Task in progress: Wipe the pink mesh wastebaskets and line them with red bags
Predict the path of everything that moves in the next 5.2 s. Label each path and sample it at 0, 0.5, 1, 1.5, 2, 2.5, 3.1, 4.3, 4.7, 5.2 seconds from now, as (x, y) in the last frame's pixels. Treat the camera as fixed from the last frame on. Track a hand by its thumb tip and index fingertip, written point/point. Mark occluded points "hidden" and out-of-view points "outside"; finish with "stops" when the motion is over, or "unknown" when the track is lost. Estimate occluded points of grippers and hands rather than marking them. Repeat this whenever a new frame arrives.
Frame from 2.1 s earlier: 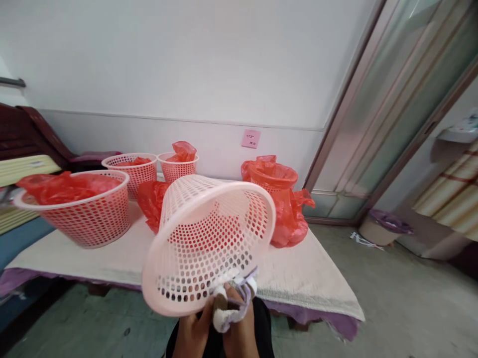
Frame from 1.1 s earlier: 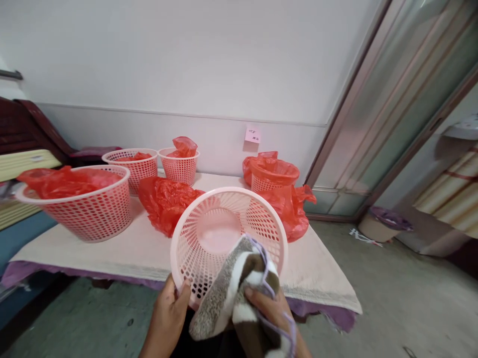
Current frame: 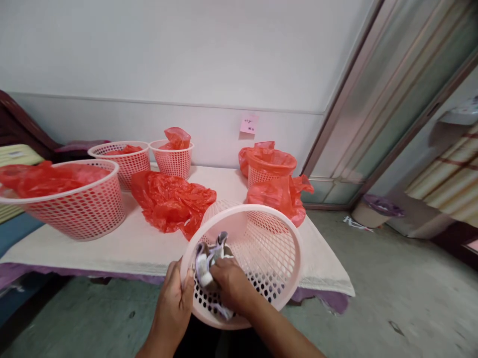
brown and white striped cloth: (212, 271) (217, 277) (205, 271) (218, 256) (211, 285) (208, 275) (214, 281) (222, 269) (205, 294) (208, 268)
left hand: (191, 273)/(193, 261) (192, 251)/(195, 243) (199, 294)/(202, 283) (187, 276)/(185, 290) (187, 245)/(178, 264) (197, 277)/(200, 278) (188, 256)/(181, 273) (190, 263)/(182, 281) (184, 248)/(175, 266) (194, 273)/(197, 286)
right hand: (217, 276)/(214, 275) (216, 329)/(210, 292) (194, 298)/(195, 268) (223, 273)/(217, 261) (215, 334)/(209, 299) (202, 293)/(197, 270) (229, 303)/(219, 300) (237, 289)/(233, 285) (209, 337)/(204, 310) (202, 306)/(193, 277)

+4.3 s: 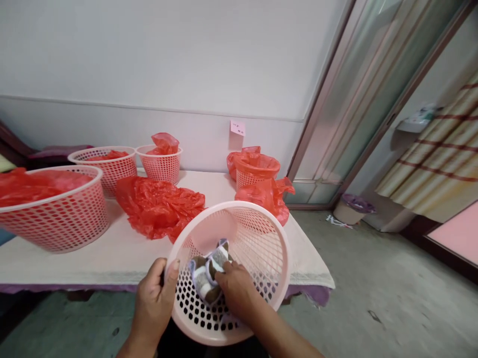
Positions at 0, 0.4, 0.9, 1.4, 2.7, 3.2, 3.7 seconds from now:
pink mesh wastebasket: (228, 268) (223, 262) (228, 254) (222, 270) (228, 273) (226, 269) (220, 259)
brown and white striped cloth: (210, 271) (192, 297) (194, 269) (212, 285) (221, 288) (227, 276) (202, 284)
left hand: (176, 265)/(168, 284) (170, 250)/(161, 269) (180, 275)/(184, 288) (171, 259)/(162, 278) (175, 251)/(169, 266) (179, 254)/(169, 270) (171, 258)/(164, 277)
right hand: (224, 290)/(220, 287) (196, 339)/(190, 313) (188, 307)/(179, 278) (232, 302)/(228, 300) (236, 314)/(237, 303) (244, 286)/(240, 284) (212, 300)/(199, 293)

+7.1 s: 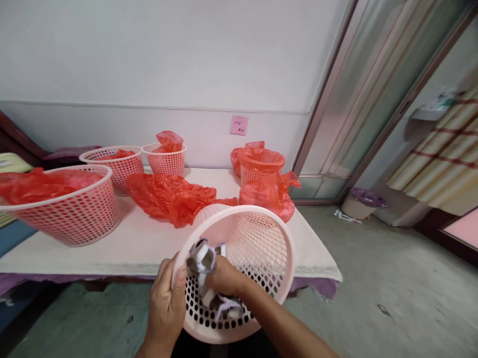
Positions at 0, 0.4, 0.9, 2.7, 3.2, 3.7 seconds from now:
pink mesh wastebasket: (232, 271) (229, 258) (231, 241) (246, 273) (250, 272) (248, 269)
brown and white striped cloth: (208, 271) (215, 281) (207, 266) hidden (227, 242) (238, 231)
left hand: (181, 269)/(187, 256) (179, 248)/(184, 242) (188, 263)/(188, 256) (192, 277)/(195, 269) (198, 275)/(201, 268) (197, 268)/(198, 263)
right hand: (201, 283)/(189, 273) (225, 316)/(221, 304) (206, 298)/(196, 277) unknown

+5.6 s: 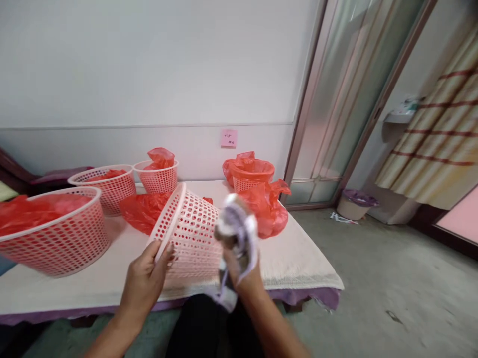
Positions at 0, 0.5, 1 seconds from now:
pink mesh wastebasket: (187, 237) (196, 254) (182, 252)
brown and white striped cloth: (237, 239) (234, 232) (217, 255)
left hand: (174, 247)/(173, 251) (173, 258)/(173, 260) (156, 247)/(162, 239)
right hand: (225, 240)/(231, 216) (241, 239)/(238, 224) (232, 255)/(232, 239)

